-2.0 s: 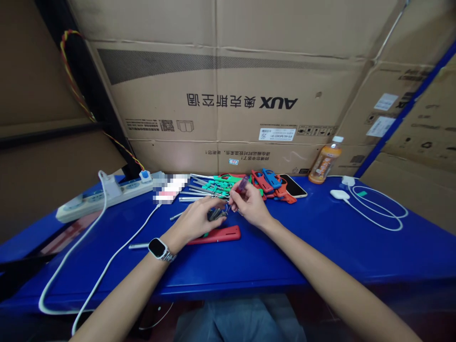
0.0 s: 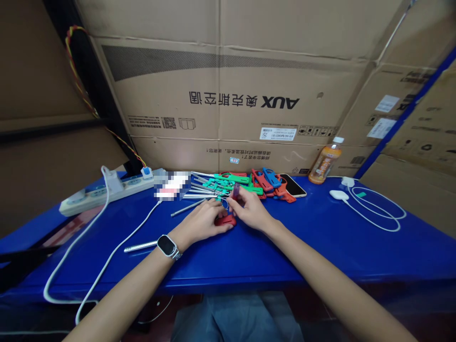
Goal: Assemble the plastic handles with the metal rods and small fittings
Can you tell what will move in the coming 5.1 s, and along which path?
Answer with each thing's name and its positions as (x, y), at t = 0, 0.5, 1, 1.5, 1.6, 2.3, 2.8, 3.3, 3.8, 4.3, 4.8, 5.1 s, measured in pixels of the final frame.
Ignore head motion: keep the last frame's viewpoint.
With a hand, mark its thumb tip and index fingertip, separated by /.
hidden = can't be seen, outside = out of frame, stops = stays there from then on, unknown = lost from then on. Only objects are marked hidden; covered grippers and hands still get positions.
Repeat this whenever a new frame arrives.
small screwdriver with purple handle: (233, 201) (231, 197) (235, 192) (235, 192) (236, 194) (235, 192) (237, 189) (238, 197) (237, 198) (236, 197) stops
left hand: (233, 225)/(224, 223) (242, 182)/(235, 185) (239, 181)/(236, 181) (241, 183)/(244, 183) (242, 183)/(240, 181) (239, 182)/(236, 184) (229, 193)/(231, 195) (236, 223)/(231, 223) stops
right hand: (227, 199)/(229, 201) (226, 199)/(228, 203) (225, 197)/(236, 198) (228, 196)/(233, 199) (225, 196)/(233, 196) (225, 194)/(230, 193) (231, 194)/(241, 191) (233, 182)/(226, 184) (233, 179)/(229, 186) (232, 180)/(230, 187) (229, 181)/(235, 182) (230, 185)/(234, 186)

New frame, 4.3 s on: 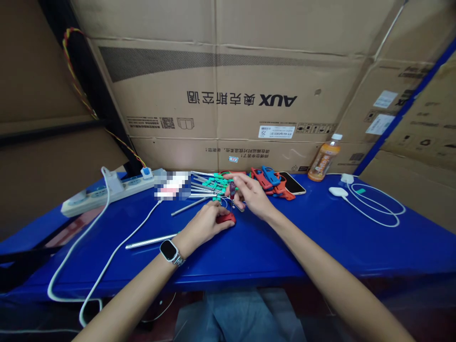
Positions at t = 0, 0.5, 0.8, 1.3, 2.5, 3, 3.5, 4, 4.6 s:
red long-nozzle lighter: (200, 228) (200, 227) (200, 227) (200, 228) (199, 228) (201, 228) (207, 225) (223, 190) (223, 167)
small screwdriver with purple handle: (235, 195) (234, 192) (235, 192) (235, 192) (235, 190) (250, 185) (261, 221) stops
left hand: (235, 222)/(231, 220) (235, 222)/(231, 218) (235, 222)/(231, 218) (233, 225)/(231, 218) (233, 224)/(231, 216) (232, 226)/(229, 214) (230, 225)/(227, 217) (242, 197)/(246, 190) (212, 169)/(218, 167)
right hand: (230, 178)/(229, 185) (228, 179)/(234, 181) (229, 183)/(233, 185) (232, 181)/(233, 186) (227, 184)/(228, 185) (234, 182)/(245, 183) (242, 206)/(248, 211) (242, 198)/(235, 186) (239, 171)/(236, 166)

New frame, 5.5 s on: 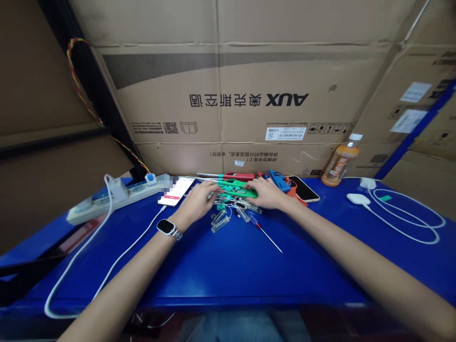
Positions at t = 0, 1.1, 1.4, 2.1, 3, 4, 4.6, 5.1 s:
green plastic handle shell: (242, 193) (242, 189) (239, 194) (247, 186) (231, 243) stops
left hand: (217, 192)/(223, 195) (222, 195)/(226, 185) (233, 207)/(235, 188) (223, 195)/(225, 187) (212, 207)/(216, 206) (221, 190)/(229, 181) (218, 199)/(222, 193) (217, 201)/(224, 195)
right hand: (247, 199)/(245, 191) (249, 185)/(243, 185) (245, 192)/(242, 192) (254, 186)/(252, 185) (238, 212)/(239, 210) (221, 210)/(225, 202) (245, 205)/(241, 191) (240, 209)/(243, 199)

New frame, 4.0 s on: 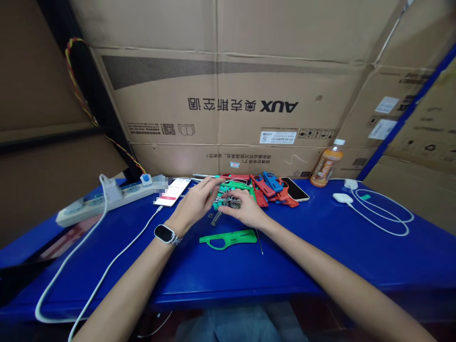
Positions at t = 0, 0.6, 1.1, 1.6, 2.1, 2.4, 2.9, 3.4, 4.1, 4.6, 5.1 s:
metal rod with wired fitting: hidden hidden (205, 197) (201, 216) (193, 222) (193, 225) (183, 238) (183, 241) (184, 241) (177, 253) (180, 253)
left hand: (218, 189)/(226, 181) (216, 198)/(219, 193) (215, 200)/(221, 194) (215, 214)/(216, 213) (228, 219)/(229, 218) (228, 221)/(228, 220) (222, 237)/(220, 239) (227, 241)/(226, 244) (226, 241)/(226, 245) (226, 243)/(227, 251) (229, 249)/(229, 254)
right hand: (219, 209)/(222, 201) (242, 203)/(238, 190) (237, 207)/(239, 198) (233, 216)/(235, 214) (228, 218)/(231, 221) (230, 209)/(231, 219) (233, 226)/(228, 223) (238, 240)/(236, 245) (240, 246)/(237, 248) (242, 251)/(234, 245) (245, 249)/(233, 248)

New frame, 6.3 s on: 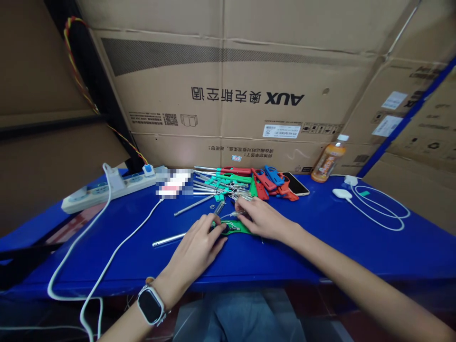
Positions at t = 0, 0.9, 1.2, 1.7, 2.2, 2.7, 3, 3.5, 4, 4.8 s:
green plastic handle shell: (232, 227) (231, 224) (231, 224) (230, 225) (224, 227) (221, 227) (222, 227) (224, 228) (225, 229) (222, 227)
metal rod with wired fitting: (183, 236) hidden hidden hidden (180, 231) (182, 227) (183, 227) (184, 226) (187, 222) (183, 227)
left hand: (225, 237)/(228, 230) (231, 233)/(226, 224) (231, 233)/(227, 224) (231, 233)/(228, 222) (214, 223)/(218, 224) (214, 221)/(217, 224) (214, 220)/(216, 224) (210, 226)/(215, 229) (218, 235)/(221, 229) (220, 235)/(219, 229)
right hand: (239, 215)/(236, 213) (238, 223)/(236, 220) (239, 222)/(234, 220) (238, 222)/(235, 223) (232, 220)/(228, 215) (229, 222)/(226, 226) (228, 221)/(225, 223) (229, 220)/(226, 223) (227, 222)/(227, 224) (228, 232)/(224, 225)

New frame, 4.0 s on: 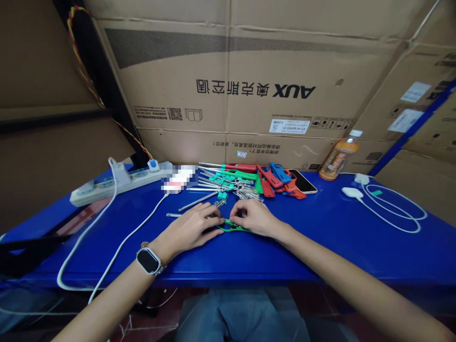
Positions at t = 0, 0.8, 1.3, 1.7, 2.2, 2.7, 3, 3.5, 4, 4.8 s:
metal rod with wired fitting: (192, 218) (187, 223) (185, 227) stops
right hand: (232, 219)/(231, 220) (233, 229)/(228, 222) (232, 230)/(229, 222) (232, 227)/(230, 223) (233, 228)/(234, 226) (231, 227)/(232, 226) (231, 227)/(232, 226) (235, 225)/(231, 225) (233, 228)/(233, 227) (246, 220)/(237, 213)

